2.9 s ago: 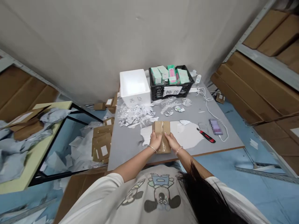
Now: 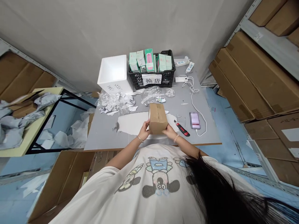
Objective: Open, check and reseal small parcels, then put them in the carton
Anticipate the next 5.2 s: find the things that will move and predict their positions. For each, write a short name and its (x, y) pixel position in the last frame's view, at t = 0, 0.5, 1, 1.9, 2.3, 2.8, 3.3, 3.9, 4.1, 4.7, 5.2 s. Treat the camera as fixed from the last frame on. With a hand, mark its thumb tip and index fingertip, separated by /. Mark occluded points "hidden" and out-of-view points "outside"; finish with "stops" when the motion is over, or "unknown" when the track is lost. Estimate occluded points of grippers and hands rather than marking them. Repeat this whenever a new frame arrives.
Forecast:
small brown cardboard parcel: (158, 118) (158, 124) (158, 123) (158, 126) (159, 126) (157, 123) (158, 124) (157, 124) (157, 124) (157, 124) (153, 124)
left hand: (152, 132)/(151, 122) (149, 130)/(149, 128) (147, 119)/(150, 121) (154, 143)/(157, 135) (145, 124)/(145, 122) (147, 130)/(146, 130) (167, 132)/(164, 119) (170, 131)/(168, 116) (170, 131)/(168, 116) (169, 131)/(168, 116) (161, 117)/(150, 110)
right hand: (162, 132)/(161, 122) (165, 127)/(163, 126) (165, 118)/(165, 118) (169, 133)/(166, 125) (174, 130)/(173, 129) (169, 125)/(169, 121) (180, 131)/(180, 125) (174, 124)/(174, 127) (175, 124)/(175, 127) (175, 129)/(176, 132) (180, 126)/(179, 129)

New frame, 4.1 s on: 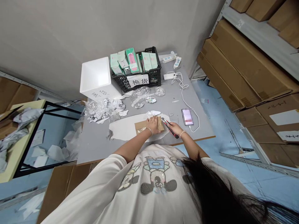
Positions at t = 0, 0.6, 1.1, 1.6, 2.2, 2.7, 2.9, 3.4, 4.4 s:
small brown cardboard parcel: (149, 126) (148, 126) (145, 128) (144, 128) stops
red and black utility knife: (170, 128) (170, 130) (174, 129) (153, 129) (142, 120) (139, 121) (138, 121) (139, 122) hidden
left hand: (163, 132)/(159, 117) (161, 132)/(159, 117) (152, 119)/(140, 113) (140, 127)/(140, 132) (142, 125)/(140, 117) (141, 126)/(141, 118) stops
right hand: (166, 125)/(167, 127) (167, 130)/(169, 132) (172, 126)/(171, 129) (152, 125)/(152, 129) (144, 123)/(145, 116) (140, 124)/(142, 117) (140, 125)/(142, 118) (140, 125)/(142, 118) (143, 136)/(144, 127)

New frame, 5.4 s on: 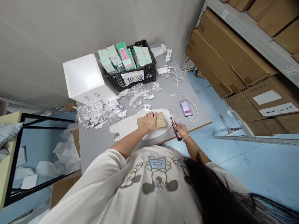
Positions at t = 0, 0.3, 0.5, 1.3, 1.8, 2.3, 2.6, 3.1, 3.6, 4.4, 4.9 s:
small brown cardboard parcel: (152, 122) (154, 121) (154, 120) (154, 121) (153, 121) (154, 120) (154, 121) (153, 121) (156, 128) (156, 127) (152, 119)
red and black utility knife: (176, 129) (174, 120) (173, 119) (172, 119) (173, 122) (178, 118) (175, 120) (180, 122) (180, 122) (180, 122) hidden
left hand: (158, 129)/(158, 114) (162, 127)/(159, 112) (162, 127)/(158, 112) (162, 126)/(158, 112) (162, 126)/(158, 112) (156, 121)/(152, 113) (157, 131)/(154, 117) (148, 131)/(137, 122) (147, 124)/(144, 123) (148, 136)/(147, 134) (144, 120)/(139, 124)
right hand: (173, 125)/(174, 125) (169, 117)/(170, 117) (169, 116)/(169, 116) (169, 117)/(167, 116) (173, 123)/(171, 122) (179, 120)/(177, 116) (177, 124)/(175, 119) (164, 125)/(162, 113) (160, 120)/(161, 117) unknown

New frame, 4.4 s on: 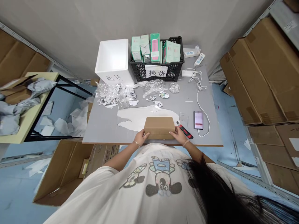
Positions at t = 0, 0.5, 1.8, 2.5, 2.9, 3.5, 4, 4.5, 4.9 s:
small brown cardboard parcel: (160, 128) (159, 118) (160, 117) (160, 118) (160, 118) (160, 117) (161, 118) (158, 118) (158, 119)
red and black utility knife: (185, 131) hidden (179, 123) (180, 124) (179, 124) (181, 125) (185, 127) (157, 117) (154, 116)
left hand: (150, 133)/(149, 131) (151, 116)/(145, 118) (167, 127)/(167, 111) (168, 127)/(167, 111) (167, 127)/(167, 111) (168, 127)/(167, 111) (162, 127)/(162, 111) (152, 122)/(148, 110) (152, 123)/(148, 111)

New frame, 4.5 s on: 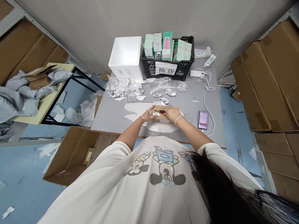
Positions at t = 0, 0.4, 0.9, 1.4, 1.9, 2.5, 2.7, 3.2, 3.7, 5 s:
red and black utility knife: (163, 112) (160, 111) (162, 112) (165, 112) (180, 113) (168, 112) (160, 113) (161, 112) (173, 113) (181, 128)
left hand: (157, 117)/(154, 105) (157, 117)/(155, 106) (156, 117)/(155, 106) (156, 117)/(154, 106) (156, 117)/(154, 106) (157, 117)/(154, 106) (157, 117)/(155, 106) (157, 118)/(155, 106) (157, 118)/(154, 108) (166, 129)/(173, 112)
right hand: (164, 113)/(165, 112) (160, 112)/(163, 112) (163, 113)/(164, 111) (167, 114)/(168, 113) (182, 115)/(182, 114) (169, 114)/(170, 113) (161, 114)/(163, 113) (162, 115)/(163, 113) (175, 115)/(177, 115) (180, 122)/(179, 125)

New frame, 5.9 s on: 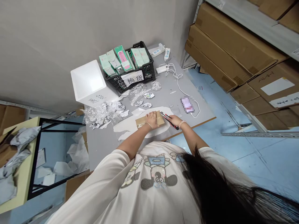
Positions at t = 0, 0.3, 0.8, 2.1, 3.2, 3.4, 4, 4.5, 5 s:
red and black utility knife: (171, 121) (174, 124) (177, 118) (172, 120) (176, 111) (176, 112) (177, 115) stops
left hand: (161, 126)/(157, 112) (161, 126)/(157, 112) (160, 126)/(156, 112) (161, 126)/(157, 111) (160, 125)/(155, 112) (150, 121)/(146, 113) (146, 122)/(144, 118) (143, 111)/(141, 116) (144, 113)/(140, 118)
right hand: (166, 118)/(168, 121) (169, 123)/(172, 126) (173, 119)/(174, 121) (170, 120)/(172, 122) (177, 114)/(176, 114) (178, 117)/(179, 113) (157, 129)/(151, 125) (156, 127)/(151, 122) (157, 133)/(157, 134)

